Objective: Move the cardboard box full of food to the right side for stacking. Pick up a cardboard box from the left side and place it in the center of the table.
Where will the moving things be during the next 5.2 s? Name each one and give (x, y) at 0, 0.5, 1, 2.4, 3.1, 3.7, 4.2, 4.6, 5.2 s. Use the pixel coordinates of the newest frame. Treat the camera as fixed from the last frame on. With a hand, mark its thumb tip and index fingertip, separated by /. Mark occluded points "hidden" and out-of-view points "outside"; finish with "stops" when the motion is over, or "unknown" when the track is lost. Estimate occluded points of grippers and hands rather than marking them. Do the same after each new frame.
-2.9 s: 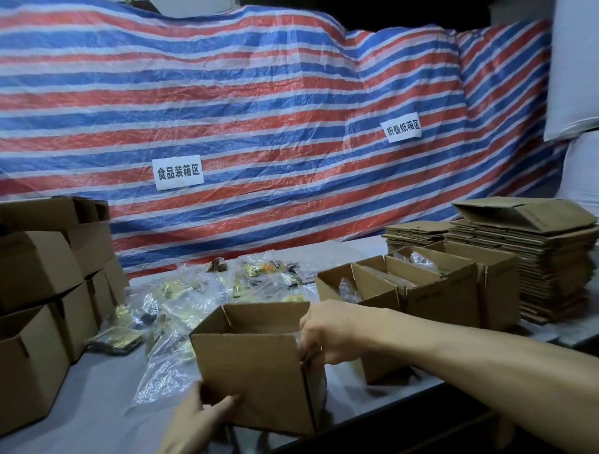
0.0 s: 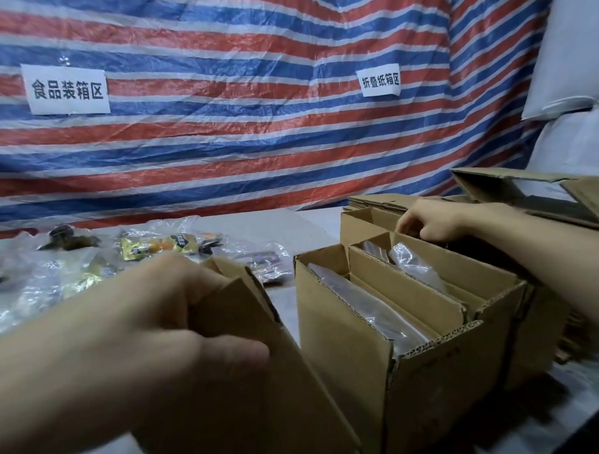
open cardboard box: hidden hidden hidden (321, 255) (295, 256) stops
clear bag of gold snack packets: hidden hidden hidden hidden outside outside outside (68, 426) (61, 426)

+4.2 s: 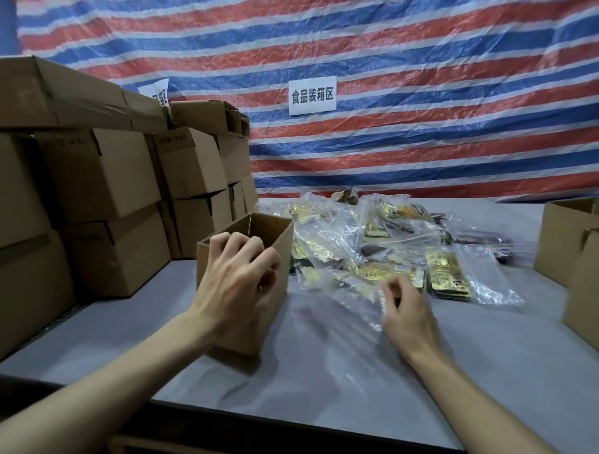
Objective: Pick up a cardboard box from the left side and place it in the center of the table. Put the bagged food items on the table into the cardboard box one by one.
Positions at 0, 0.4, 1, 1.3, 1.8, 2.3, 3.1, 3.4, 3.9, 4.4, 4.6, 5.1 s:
open cardboard box: (248, 281) (356, 299) (340, 279) (347, 273) (372, 274) (372, 275) (373, 275) (382, 260) (382, 260) (382, 260) (382, 260) (379, 272)
clear bag of gold snack packets: (365, 292) (434, 288) (428, 288) (439, 286) (434, 150) (365, 209) (363, 220) (367, 215) (374, 215) (380, 231) (385, 244) hidden
left hand: (275, 266)/(269, 263) (341, 292)/(344, 265) (332, 298)/(290, 256) (335, 290)/(296, 244) (351, 291)/(322, 251) (350, 292)/(323, 252) (349, 292)/(318, 257) (344, 217)/(342, 208) (354, 195)/(352, 200) (362, 211)/(357, 215) (371, 231)/(368, 232) (352, 254)/(353, 251)
right hand: (385, 286)/(386, 292) (486, 286)/(480, 293) (430, 278)/(447, 294) (434, 282)/(446, 279) (431, 154)/(445, 154) (366, 211)/(381, 209) (369, 200)/(361, 210) (381, 198)/(371, 209) (389, 191)/(389, 210) (403, 212)/(403, 226) (399, 239)/(404, 248) (367, 235)/(383, 254)

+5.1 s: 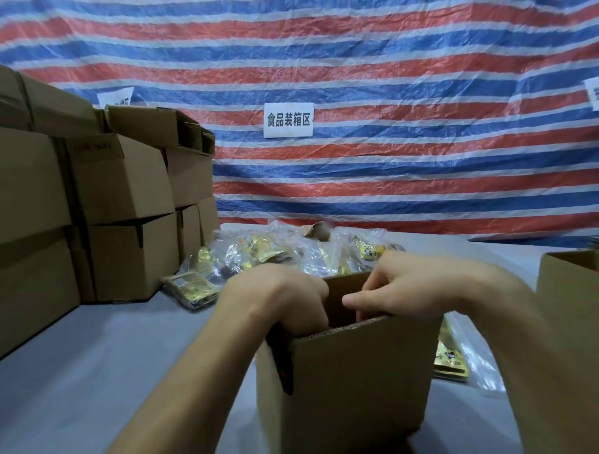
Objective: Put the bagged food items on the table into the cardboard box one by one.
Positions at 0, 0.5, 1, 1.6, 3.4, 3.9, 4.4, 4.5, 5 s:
open cardboard box: (351, 374) (350, 345) (345, 352) (356, 354) (366, 354) (363, 360) stops
clear bag of gold and orange snack packets: (463, 356) (463, 356) (463, 356) (463, 356) (457, 266) (431, 256) (386, 237) (382, 239) (362, 257)
left hand: (314, 321)/(316, 319) (319, 298)/(327, 299) (385, 300)/(346, 306) (357, 343)/(336, 321) (389, 342)/(378, 322) (398, 261)/(358, 238) (356, 211)/(359, 210) (354, 213)/(356, 213) (346, 245)/(352, 232)
right hand: (335, 297)/(357, 324) (342, 362)/(353, 339) (334, 349)/(348, 340) (371, 266)/(363, 276) (489, 212)/(481, 193) unknown

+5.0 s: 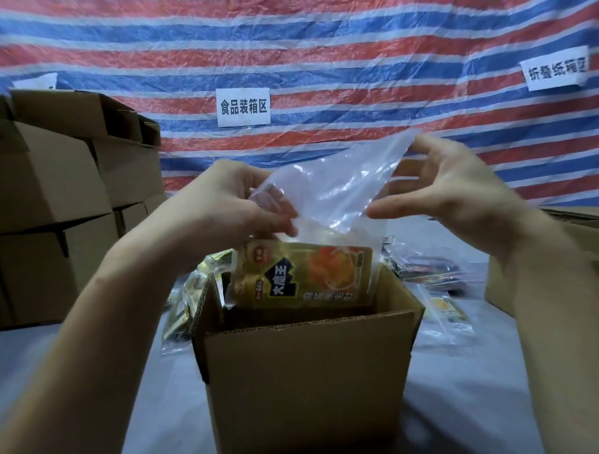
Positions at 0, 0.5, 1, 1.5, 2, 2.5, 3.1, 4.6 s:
open cardboard box: (307, 367) (307, 367) (307, 367) (307, 367) (306, 364) (305, 363) (392, 371) (503, 183)
clear bag of gold and orange snack packets: (307, 245) (318, 256) (316, 277) (333, 308) hidden hidden hidden hidden
left hand: (293, 233)/(299, 218) (279, 229)/(273, 235) (274, 241)/(268, 251) (283, 299)/(274, 299) (264, 300)/(267, 294) (327, 283)/(305, 297) (360, 335)/(350, 321) (422, 297)/(405, 289)
right hand: (374, 221)/(364, 166) (376, 232)/(370, 203) (365, 253)/(371, 260) (334, 282)/(331, 278) (306, 278)/(324, 303) (313, 282)/(330, 314) (406, 260)/(424, 294) (533, 149)/(547, 145)

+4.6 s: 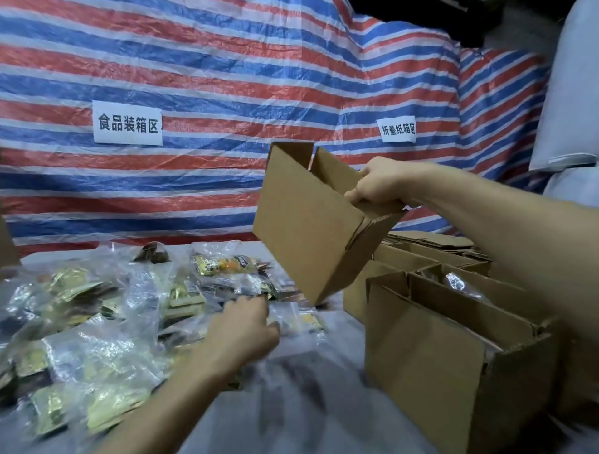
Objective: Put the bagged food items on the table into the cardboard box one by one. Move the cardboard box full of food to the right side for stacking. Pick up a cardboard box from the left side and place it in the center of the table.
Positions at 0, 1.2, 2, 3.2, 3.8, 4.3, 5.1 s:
open cardboard box: (318, 223) (340, 300) (346, 299) hidden hidden (333, 307) (333, 307)
clear bag with narrow gold packets: (299, 321) (281, 320) (305, 344) hidden hidden hidden (274, 335)
left hand: (277, 316)/(267, 310) (296, 321)/(292, 307) (323, 341)/(314, 312) unknown
right hand: (345, 197)/(355, 194) (371, 265)/(372, 251) (345, 246)/(352, 248) outside outside outside (204, 377)/(202, 341)

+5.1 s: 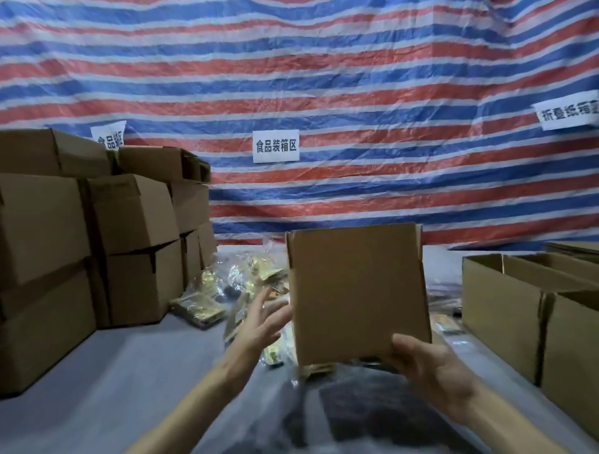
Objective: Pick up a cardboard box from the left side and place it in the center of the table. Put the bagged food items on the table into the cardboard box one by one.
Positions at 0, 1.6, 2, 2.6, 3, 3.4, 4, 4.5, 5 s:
open cardboard box: (358, 293) (373, 366) (374, 366) (378, 374) (375, 375) (374, 377) (375, 381) (383, 375) (384, 370)
clear bag with narrow gold packets: (447, 328) (471, 355) (466, 308) (459, 231) (404, 223) (380, 243) (337, 280) (377, 299) (376, 323)
left hand: (298, 317)/(281, 282) (329, 420)/(314, 348) (330, 407)/(316, 341) (332, 409)/(318, 336) (331, 407)/(318, 339) (331, 407)/(320, 343) (331, 409)/(320, 350) (332, 423)/(317, 342) (335, 425)/(315, 331)
right hand: (389, 349)/(376, 323) (425, 345)/(420, 348) (428, 332)/(425, 339) (472, 164)/(458, 171) (459, 148)/(451, 153) unknown

